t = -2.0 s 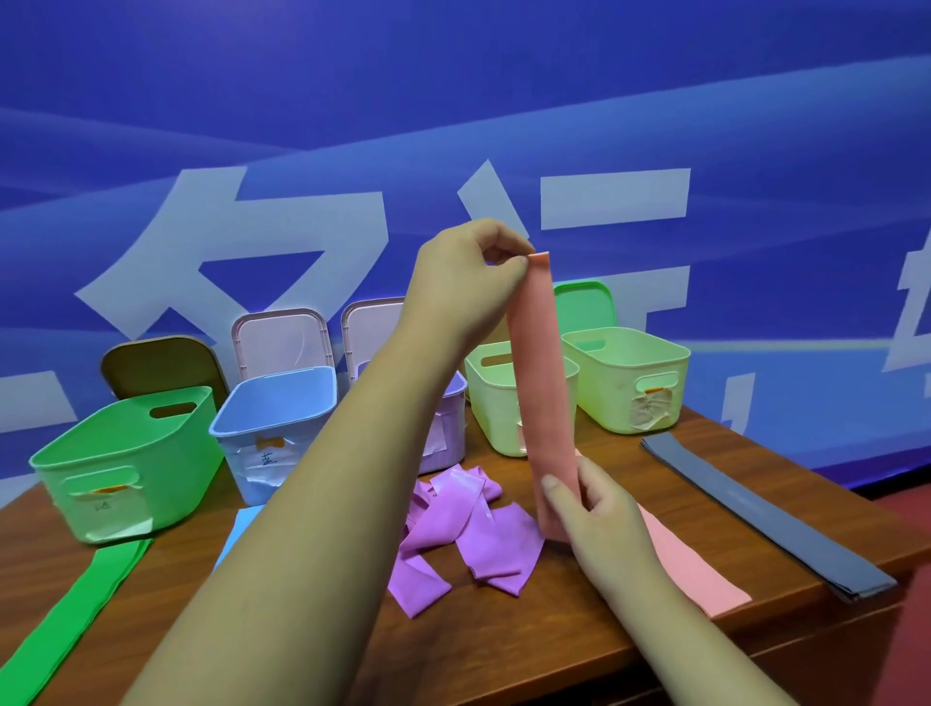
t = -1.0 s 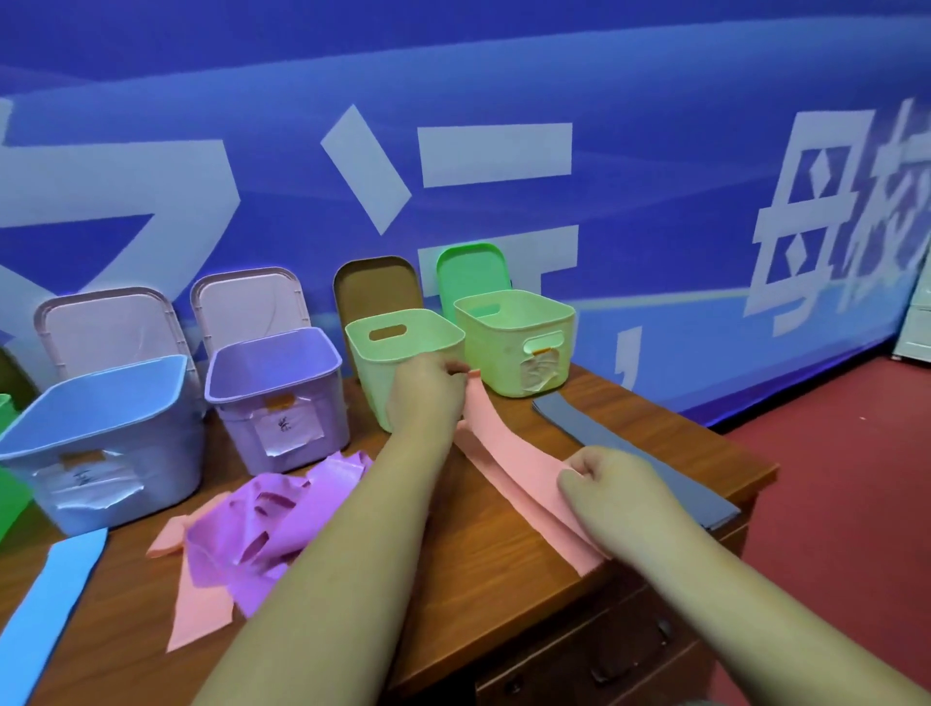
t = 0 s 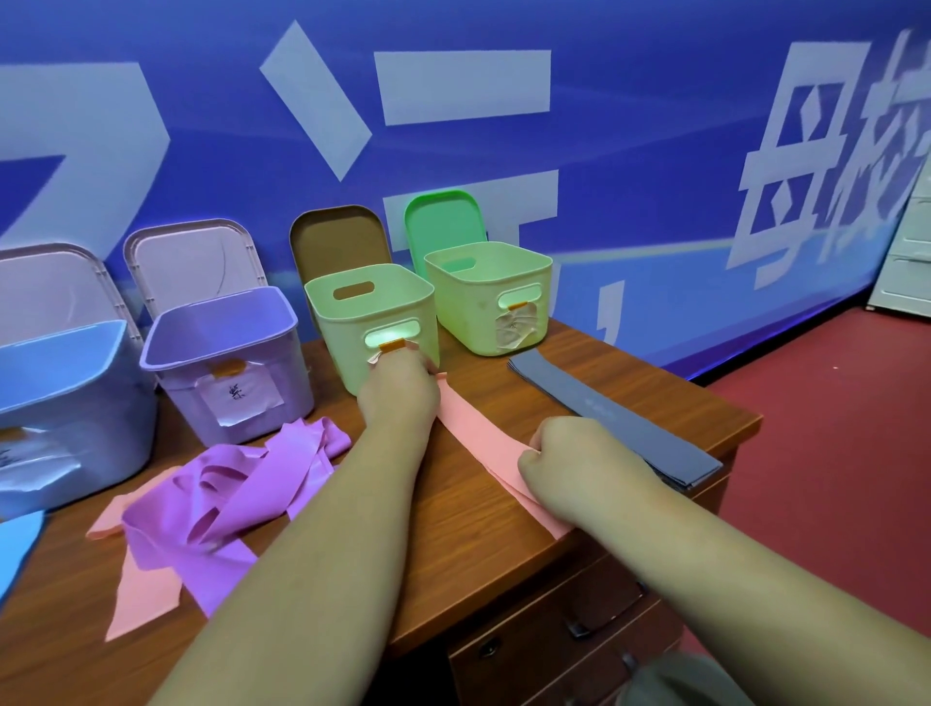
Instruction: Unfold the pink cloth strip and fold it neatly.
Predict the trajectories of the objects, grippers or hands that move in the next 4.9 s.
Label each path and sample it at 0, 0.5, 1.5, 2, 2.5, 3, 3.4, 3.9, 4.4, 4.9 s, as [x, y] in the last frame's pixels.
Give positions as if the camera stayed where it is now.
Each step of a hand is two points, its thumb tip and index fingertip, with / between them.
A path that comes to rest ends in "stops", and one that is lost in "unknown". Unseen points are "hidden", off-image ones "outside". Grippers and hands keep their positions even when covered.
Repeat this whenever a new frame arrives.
pink cloth strip: [495, 447] [496, 451] [490, 453] [492, 460] stops
pink cloth strip: [140, 569] [140, 569] [140, 569] [140, 569] [140, 569] [156, 585] [71, 440] [174, 460] [170, 452] [163, 456]
bunch of purple cloth strips: [230, 505] [230, 505] [230, 505] [230, 505] [179, 549] [216, 534] [191, 543] [217, 535] stops
left hand: [419, 372]/[432, 365] [423, 379]/[429, 377] [423, 341]/[435, 348] [227, 405]/[254, 405] [184, 448]/[210, 452] [160, 489]/[179, 461] [127, 386]/[115, 362] [196, 415]/[200, 386] [196, 450]/[214, 388] [198, 411]/[211, 398]
right hand: [535, 446]/[536, 452] [531, 452]/[544, 462] [502, 464]/[530, 437] [363, 445]/[369, 448] [162, 544]/[197, 466] [219, 486]/[262, 486] [203, 454]/[238, 484] [248, 432]/[256, 448] [248, 419]/[252, 437] [248, 415]/[241, 424]

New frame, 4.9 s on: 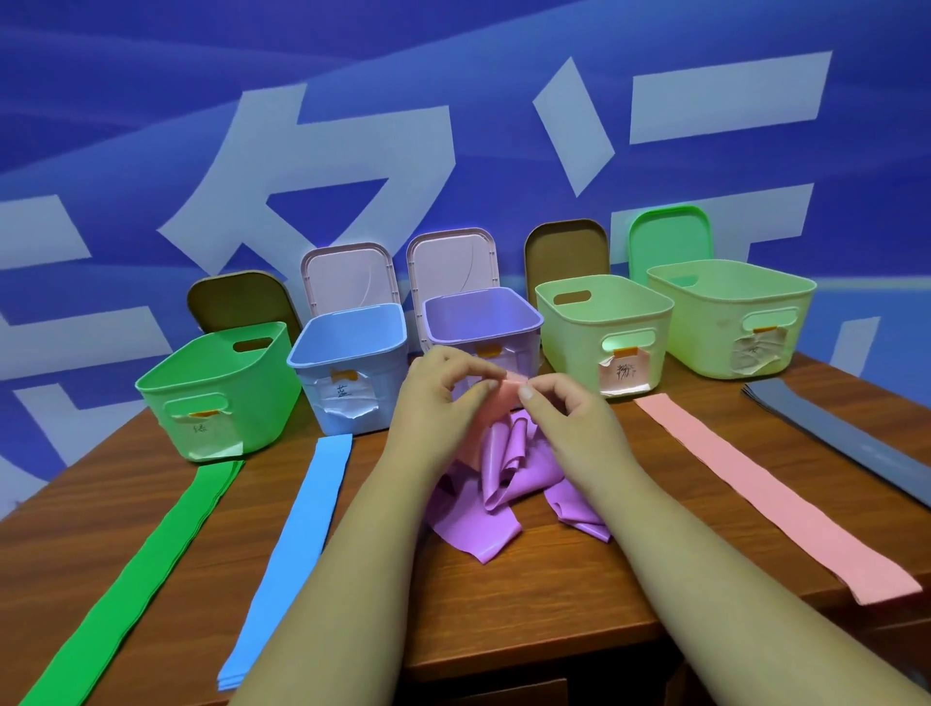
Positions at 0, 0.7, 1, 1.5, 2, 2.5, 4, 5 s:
pink cloth strip: [492, 408] [467, 288] [498, 297] [511, 326] [583, 316] [723, 419] [749, 482] [750, 480]
left hand: [491, 380]/[504, 371] [439, 185]/[457, 172] [449, 185]/[476, 170] [465, 188]/[488, 180] [521, 175]/[537, 159] [642, 314]/[658, 303] [656, 394]/[674, 388] [644, 394]/[664, 387]
right hand: [525, 390]/[519, 396] [515, 390]/[523, 365] [516, 386]/[527, 357] [522, 414]/[509, 414] [607, 404]/[595, 410] [796, 449]/[788, 477] [813, 504]/[829, 515] [782, 522]/[825, 503]

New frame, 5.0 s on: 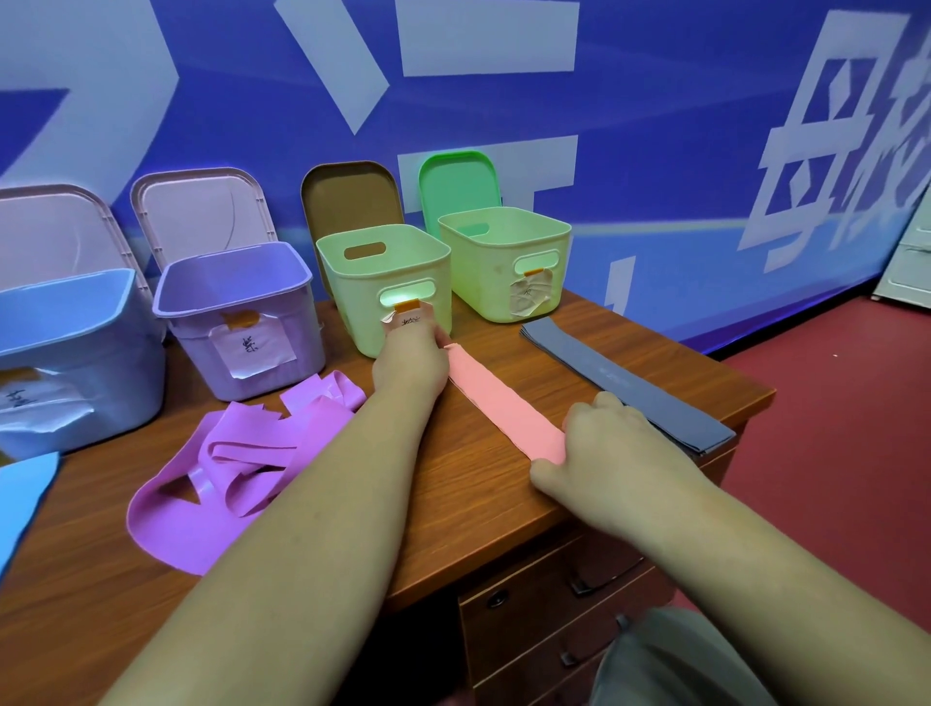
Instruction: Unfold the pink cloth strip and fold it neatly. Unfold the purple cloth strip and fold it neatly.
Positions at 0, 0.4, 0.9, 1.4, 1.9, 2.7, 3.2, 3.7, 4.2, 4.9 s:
purple cloth strip: hidden hidden hidden hidden hidden [343, 445] [336, 433] [356, 414] stops
bunch of purple cloth strips: [240, 463] [240, 463] [240, 463] [240, 463] [240, 463] [252, 474] [220, 484] [58, 441] [105, 460] [33, 468]
left hand: [431, 347]/[451, 337] [430, 347]/[452, 338] [430, 347]/[453, 339] [430, 344]/[451, 335] [428, 296]/[442, 296] [270, 452]/[275, 432] [212, 461]/[199, 431] [56, 404]/[20, 387] [205, 446]/[193, 400] [100, 434]/[102, 408]
right hand: [529, 454]/[566, 427] [529, 453]/[567, 425] [529, 452]/[569, 433] [528, 453]/[569, 427] [495, 432]/[527, 393] [342, 438]/[343, 407] [347, 450]/[353, 427] [378, 397]/[375, 391] [387, 400]/[386, 402] [391, 392]/[392, 389]

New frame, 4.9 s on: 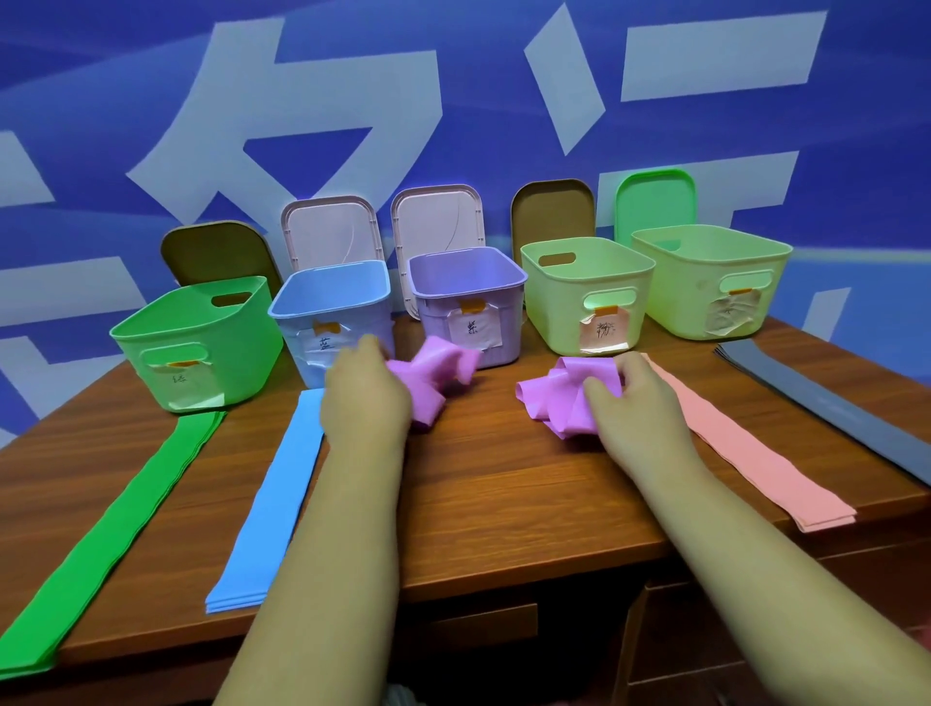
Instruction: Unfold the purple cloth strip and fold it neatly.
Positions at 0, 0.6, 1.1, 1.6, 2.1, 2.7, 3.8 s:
purple cloth strip: [569, 396] [564, 401] [583, 436] [607, 453] [596, 418] [593, 332] [538, 348]
bunch of purple cloth strips: [422, 377] [362, 399] [422, 396] stops
left hand: [384, 376]/[385, 357] [440, 399]/[420, 387] [511, 381]/[522, 363] [559, 391]/[558, 394] [549, 322]/[553, 328] [520, 196]/[529, 206] [488, 227]/[505, 211]
right hand: [600, 382]/[599, 380] [587, 388]/[579, 377] [591, 398]/[594, 402] [628, 431]/[648, 453] [633, 427]/[663, 462] [608, 435]/[631, 426] [594, 408]/[614, 405]

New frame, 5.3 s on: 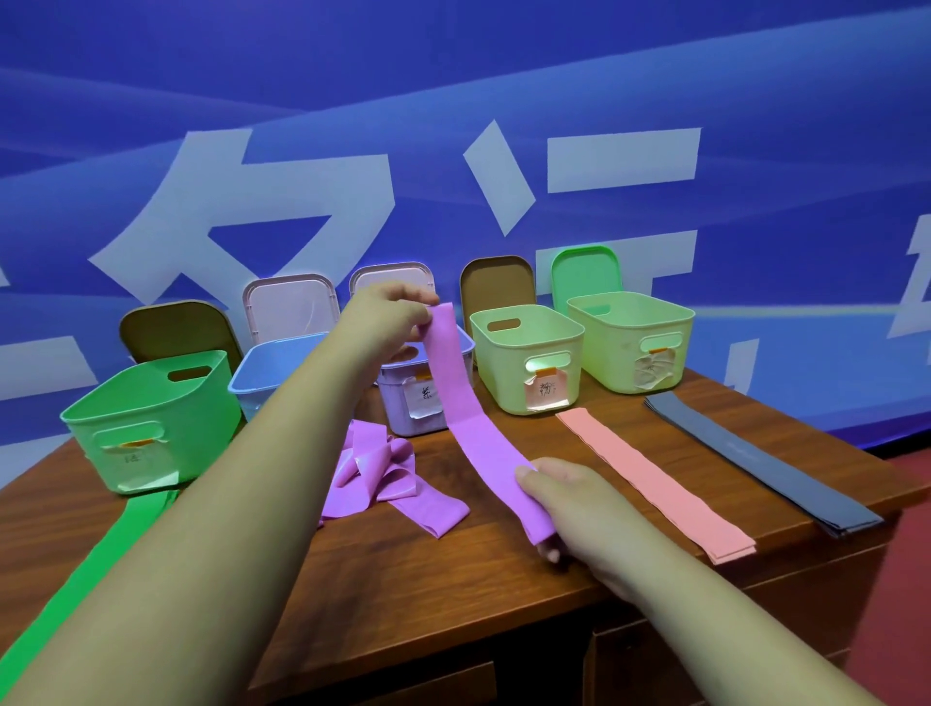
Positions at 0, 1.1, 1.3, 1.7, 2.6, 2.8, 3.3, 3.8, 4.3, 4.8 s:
purple cloth strip: [477, 432] [499, 490] [498, 490] [492, 490] [494, 523] stops
purple cloth strip: [321, 484] [321, 484] [321, 484] [321, 484] [281, 502] [286, 499] [364, 442] [304, 392] [318, 335] [353, 342]
left hand: [424, 317]/[438, 303] [448, 413]/[456, 412] [446, 417]/[457, 416] [440, 426]/[451, 416] [391, 454]/[386, 433] [379, 459]/[385, 455] [382, 401]/[381, 399] [367, 288]/[358, 287] [348, 207]/[350, 207] [343, 218]/[361, 224]
right hand: [521, 467]/[521, 497] [535, 530]/[539, 516] [506, 535]/[545, 521] [491, 543]/[527, 511] [475, 459]/[474, 467] [499, 450]/[492, 464] [493, 452]/[488, 465] [382, 413]/[405, 375] [395, 383]/[394, 395] [421, 395]/[418, 400]

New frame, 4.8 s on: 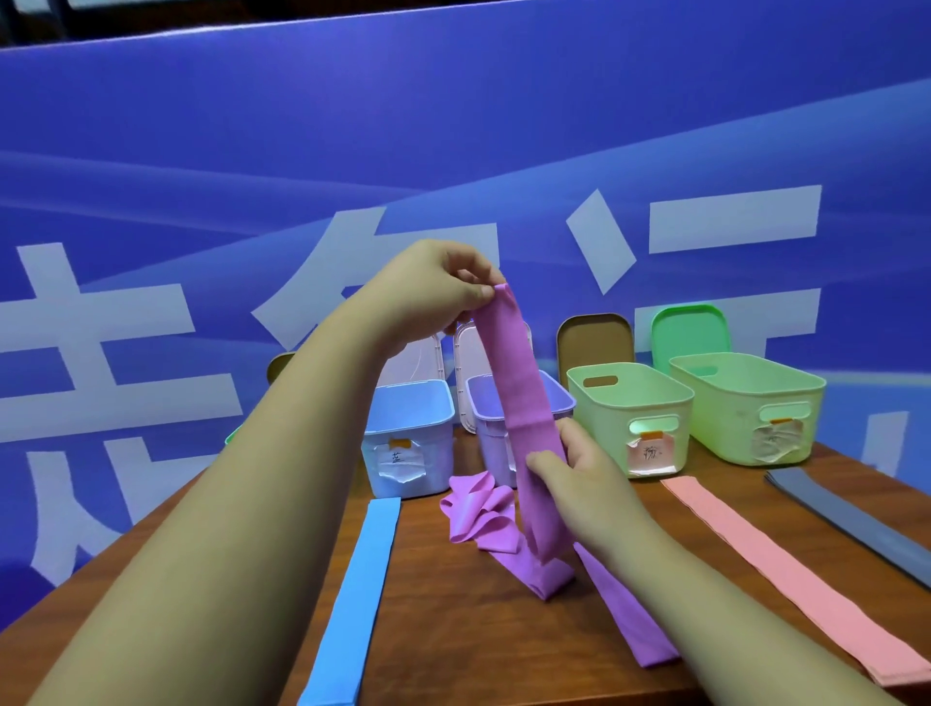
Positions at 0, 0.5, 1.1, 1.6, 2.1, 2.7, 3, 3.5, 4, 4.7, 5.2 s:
purple cloth strip: [527, 416] [549, 426] [542, 416] [560, 443] [599, 528] [603, 546] [603, 553] [604, 565] [600, 562] [601, 562] [611, 584]
left hand: [479, 292]/[493, 297] [493, 301]/[513, 283] [487, 294]/[504, 277] [503, 326]/[520, 311] [549, 433]/[561, 427] [550, 468]/[568, 460] [551, 473]/[564, 465] [557, 477]/[560, 472] [547, 477]/[554, 469] [543, 452]/[548, 464] [483, 504]/[474, 483]
right hand: [536, 453]/[533, 458] [534, 446]/[563, 452] [556, 453]/[551, 473] [594, 477]/[602, 505] [649, 546]/[647, 566] [639, 557]/[650, 576] [638, 567]/[652, 583] [619, 572]/[654, 584] [604, 604]/[641, 575] [593, 575]/[617, 546] [552, 524]/[552, 526]

